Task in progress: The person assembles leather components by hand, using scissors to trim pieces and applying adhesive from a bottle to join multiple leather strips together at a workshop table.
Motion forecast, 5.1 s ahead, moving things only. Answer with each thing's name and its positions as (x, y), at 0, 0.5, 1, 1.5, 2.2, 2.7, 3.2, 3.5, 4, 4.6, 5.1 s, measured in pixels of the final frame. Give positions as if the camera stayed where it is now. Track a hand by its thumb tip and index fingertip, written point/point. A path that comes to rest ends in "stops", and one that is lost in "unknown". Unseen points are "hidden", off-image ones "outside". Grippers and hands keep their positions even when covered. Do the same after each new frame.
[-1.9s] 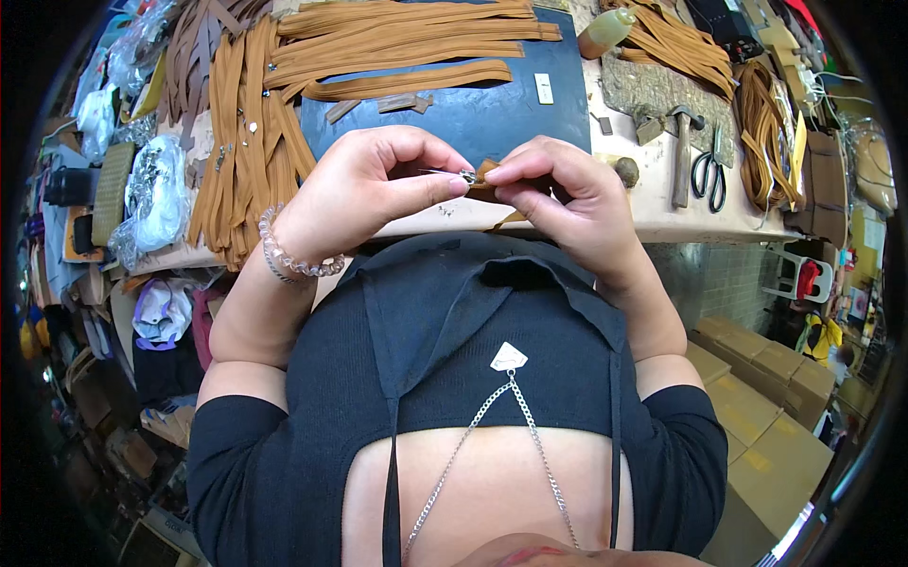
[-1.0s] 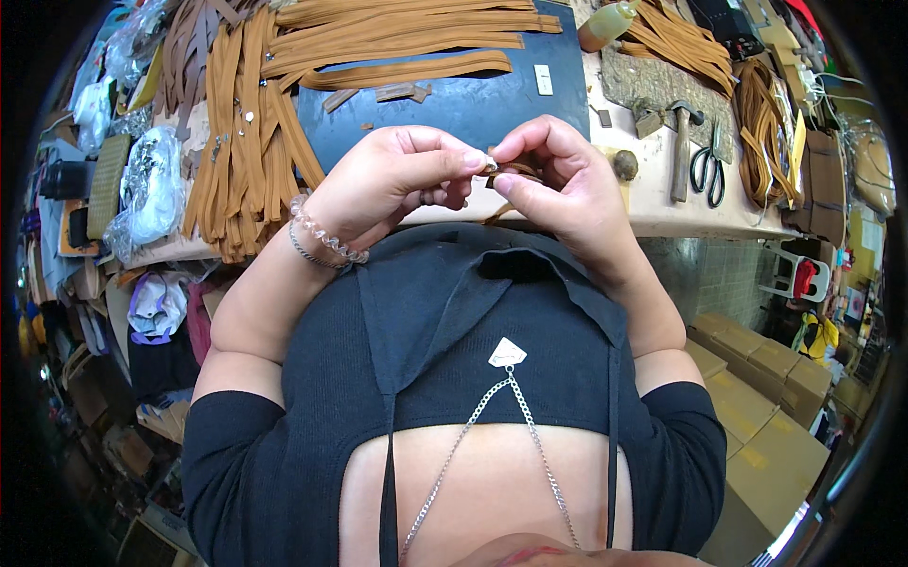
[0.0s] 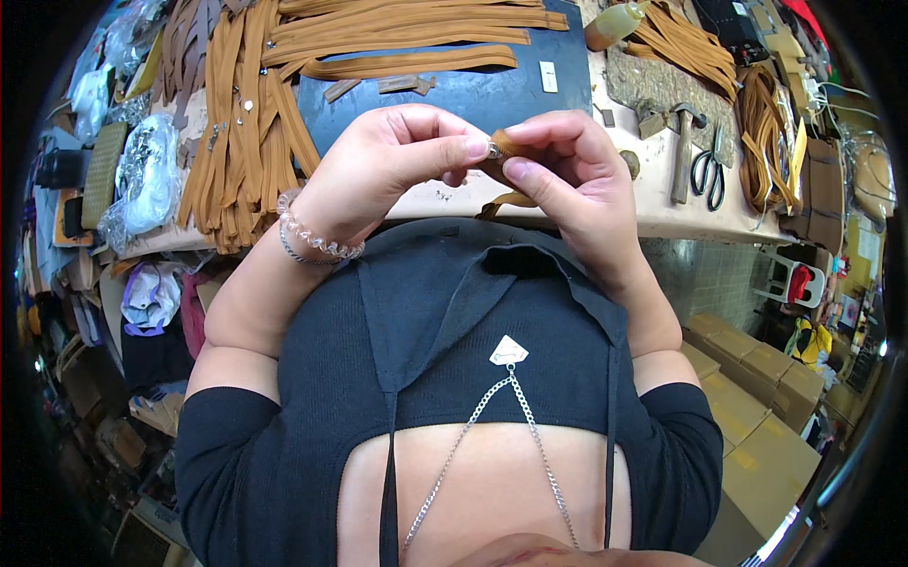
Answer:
tan zipper strip with metal slider: (501, 149) (510, 150) (511, 152) (526, 174) (533, 162) (540, 162) (542, 184) (542, 184) (521, 152) (524, 146) (533, 182)
left hand: (474, 146)/(481, 149) (480, 157)/(482, 154) (479, 155)/(484, 148) (496, 190)/(500, 165) (500, 168)/(507, 165) (504, 182)/(504, 162) (506, 201)/(516, 172) (504, 203)/(516, 174) (488, 156)/(489, 157) (494, 165)/(488, 155) (495, 203)/(507, 178)
right hand: (512, 170)/(513, 140) (513, 172)/(553, 163) (516, 172)/(556, 167) (518, 178)/(553, 169) (521, 193)/(569, 183) (526, 187)/(572, 182) (522, 194)/(569, 186) (518, 196)/(566, 184) (517, 186)/(561, 156) (516, 169)/(567, 166) (514, 194)/(554, 176)

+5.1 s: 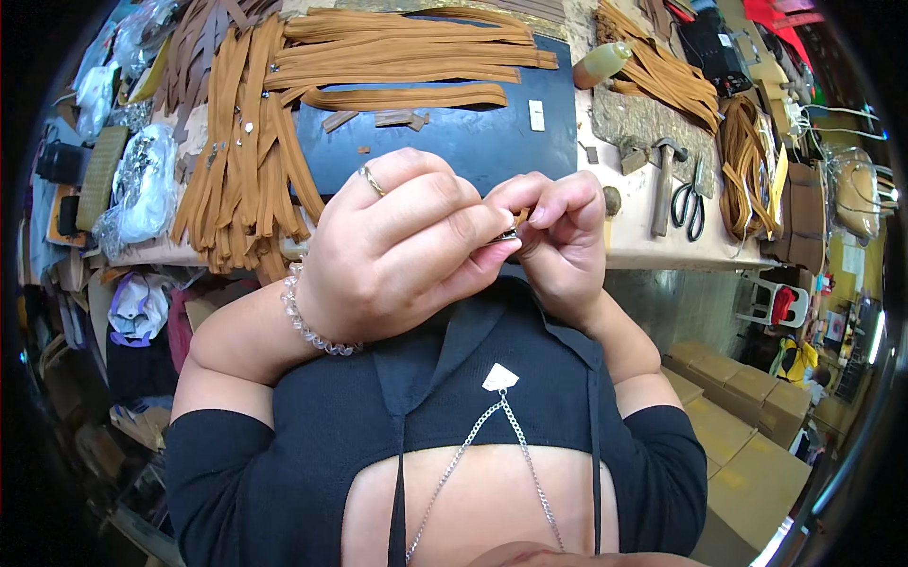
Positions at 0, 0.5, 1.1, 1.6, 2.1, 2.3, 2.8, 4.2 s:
tan zipper strip with metal slider: (519, 220) (519, 228) (518, 224) (496, 193) (490, 194) (492, 198) (488, 205) (486, 195)
left hand: (484, 239)/(497, 217) (489, 248)/(502, 221) (486, 246)/(498, 218) (466, 197)/(467, 197) (457, 197)/(460, 194) (463, 206)/(463, 198) (462, 222)/(461, 206) (457, 191)/(462, 179)
right hand: (501, 231)/(539, 215) (506, 238)/(558, 223) (511, 238)/(526, 201) (493, 217)/(481, 219) (485, 218)/(473, 214) (486, 218)/(475, 214) (481, 225)/(472, 217) (482, 217)/(480, 207)

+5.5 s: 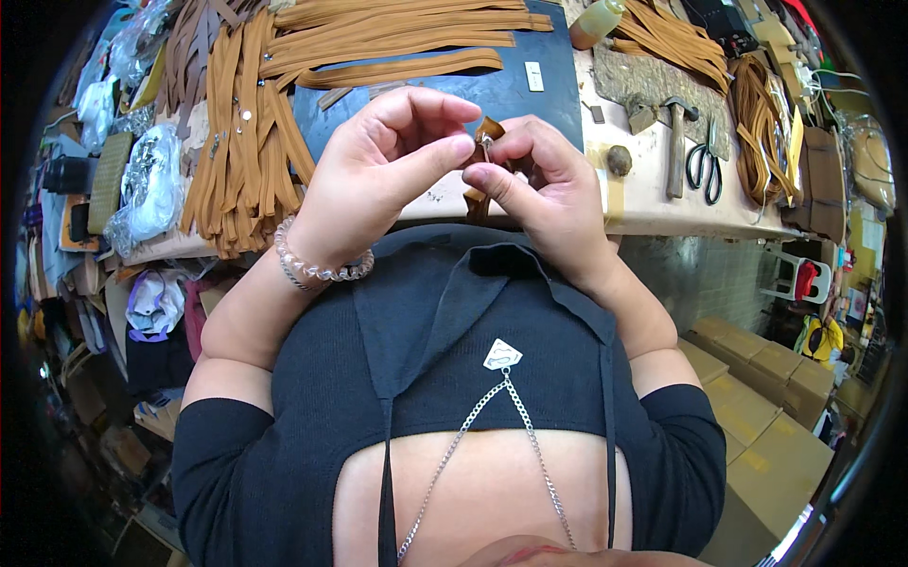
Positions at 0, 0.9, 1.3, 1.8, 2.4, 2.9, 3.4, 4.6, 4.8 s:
tan zipper strip with metal slider: (487, 142) (455, 121) (459, 110) (480, 104) (477, 101) (486, 85) (512, 103) (511, 116) (502, 112)
left hand: (465, 148)/(469, 116) (417, 45)/(445, 56) (456, 63)/(474, 70) (475, 131)/(476, 100) (459, 83)/(463, 88) (487, 104)/(486, 104) (495, 136)/(496, 129) (496, 149)/(491, 141) (499, 130)/(494, 120)
right hand: (468, 180)/(492, 169) (473, 148)/(468, 159) (476, 160)/(497, 135) (492, 147)/(512, 125) (497, 145)/(526, 134) (504, 130)/(529, 117) (520, 77)/(539, 53) (517, 89)/(535, 82) (507, 92)/(523, 84)

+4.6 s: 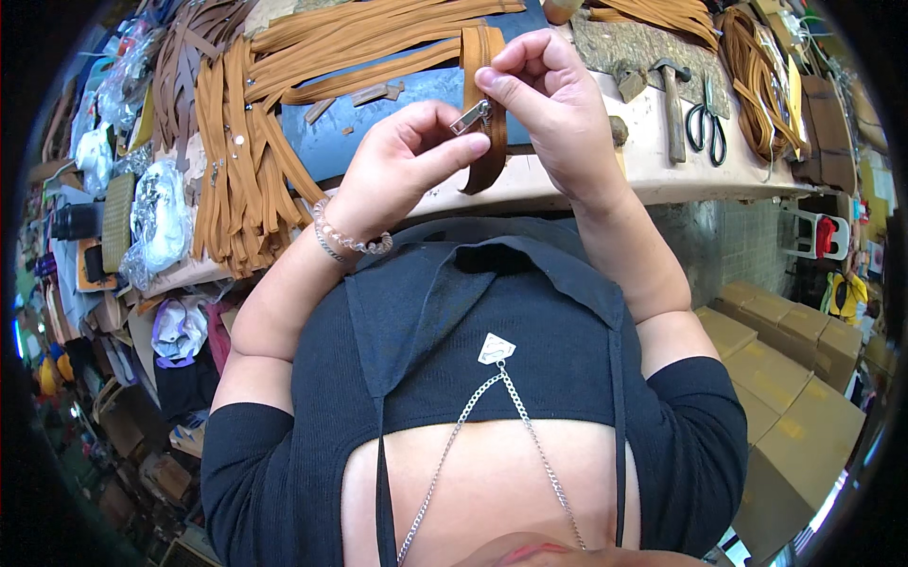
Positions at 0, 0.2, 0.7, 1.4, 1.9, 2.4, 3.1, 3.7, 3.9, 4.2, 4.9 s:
tan zipper strip with metal slider: (484, 102) (475, 100) (395, 92) (461, 108) (479, 119) (472, 141) (483, 130) (491, 136) (483, 140) (495, 151) (502, 159)
left hand: (475, 138)/(471, 130) (474, 119)/(470, 110) (336, 13)/(348, 17) (455, 133)/(443, 115) (455, 140)/(447, 119) (447, 175)/(430, 149) (457, 157)/(458, 146) (465, 168)/(458, 150) (461, 173)/(450, 151) (469, 179)/(454, 154) (466, 185)/(462, 155)
right hand: (484, 74)/(502, 65) (475, 79)/(492, 68) (463, 185)/(466, 140) (468, 150)/(486, 85) (476, 149)/(492, 94) (476, 162)/(482, 116) (491, 160)/(509, 115) (493, 166)/(518, 132) (490, 173)/(505, 136) (490, 180)/(510, 133) (502, 185)/(529, 142)

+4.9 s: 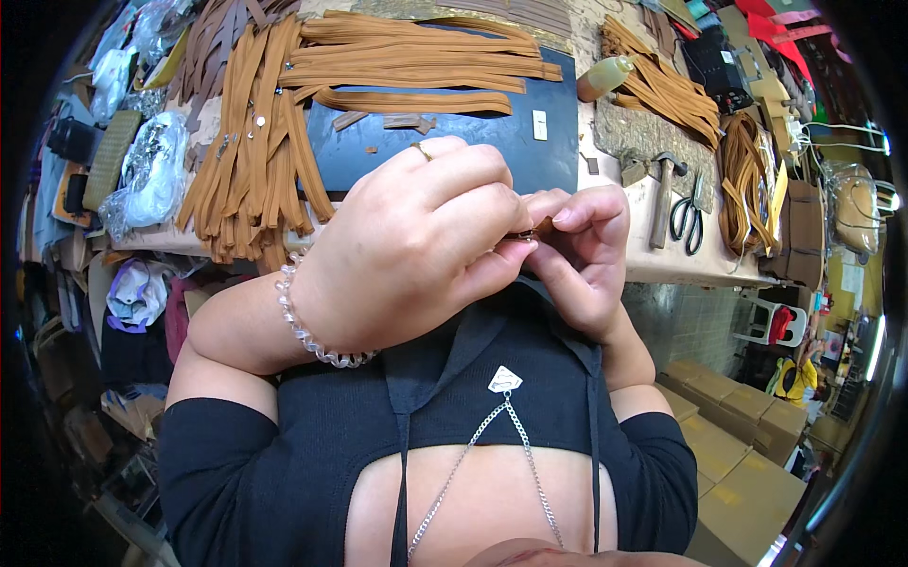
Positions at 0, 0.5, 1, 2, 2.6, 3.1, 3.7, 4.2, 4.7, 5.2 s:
tan zipper strip with metal slider: (539, 228) (538, 241) (529, 237) (525, 233) (519, 219) (522, 218) (525, 224) (520, 249) (520, 224) (509, 204)
left hand: (505, 243)/(516, 219) (500, 256)/(513, 233) (494, 253)/(497, 227) (489, 248)/(487, 224) (493, 252)/(465, 225) (489, 246)/(469, 220) (490, 248)/(473, 226) (493, 270)/(485, 257) (488, 248)/(472, 231) (483, 214)/(485, 214)
right hand: (524, 247)/(564, 218) (521, 245)/(565, 239) (514, 244)/(563, 248) (511, 240)/(561, 243) (510, 243)/(560, 247) (507, 241)/(556, 242) (508, 248)/(561, 250) (507, 273)/(562, 276) (510, 247)/(554, 248) (515, 229)/(521, 212)

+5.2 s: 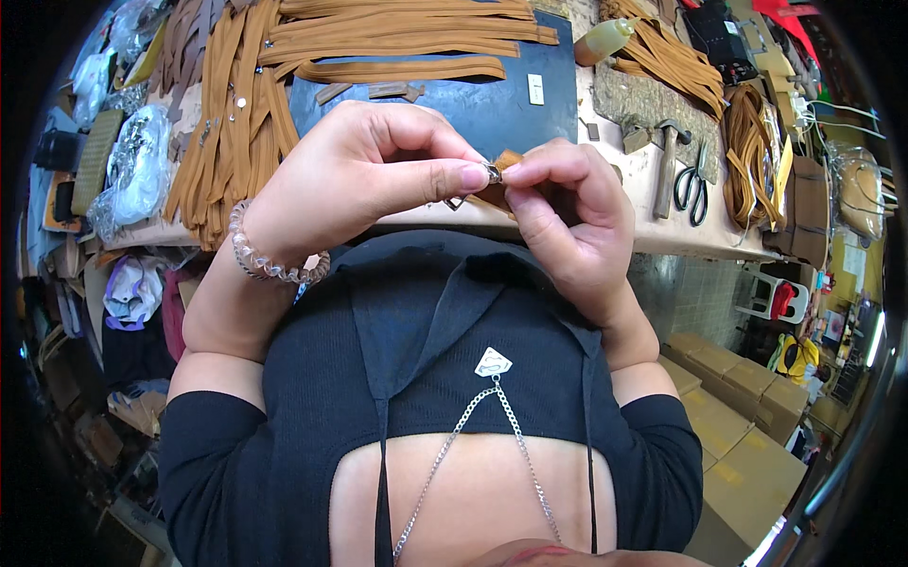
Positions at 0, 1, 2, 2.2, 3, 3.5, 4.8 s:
tan zipper strip with metal slider: (502, 170) (508, 169) (517, 183) (507, 176) (504, 170) (506, 161) (467, 125)
left hand: (473, 182)/(476, 182) (471, 195)/(465, 179) (474, 207)/(479, 181) (464, 197)/(463, 173) (469, 188)/(461, 168) (478, 186)/(468, 167) outside
right hand: (510, 197)/(515, 179) (500, 194)/(530, 182) (499, 209)/(541, 191) (496, 209)/(532, 190) (500, 190)/(531, 191) (497, 182)/(539, 182) (480, 168)/(512, 153)

